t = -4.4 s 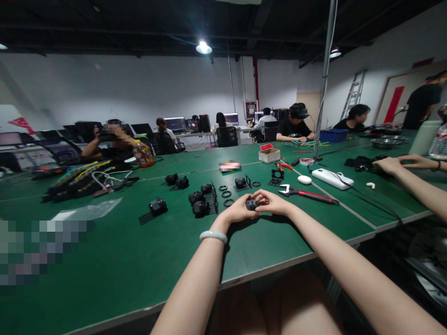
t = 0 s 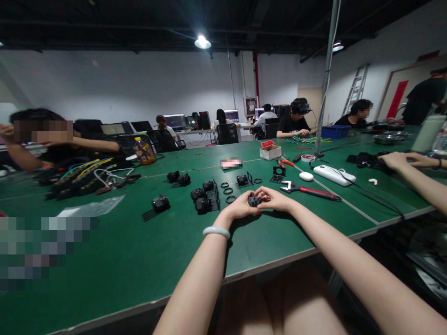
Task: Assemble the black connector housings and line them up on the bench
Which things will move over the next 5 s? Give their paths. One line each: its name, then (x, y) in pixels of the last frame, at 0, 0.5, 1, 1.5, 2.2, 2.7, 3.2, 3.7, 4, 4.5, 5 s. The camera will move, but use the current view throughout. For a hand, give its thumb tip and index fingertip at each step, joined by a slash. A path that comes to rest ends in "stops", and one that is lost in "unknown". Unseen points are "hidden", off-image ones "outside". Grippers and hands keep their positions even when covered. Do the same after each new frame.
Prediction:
right hand: (261, 210)/(256, 197) (260, 209)/(256, 197) (259, 206)/(255, 198) (261, 209)/(256, 196) (261, 208)/(257, 197) (259, 205)/(256, 197) (259, 203)/(255, 198) (258, 201)/(255, 199) (258, 200)/(255, 199) (261, 207)/(257, 196) (261, 208)/(257, 199)

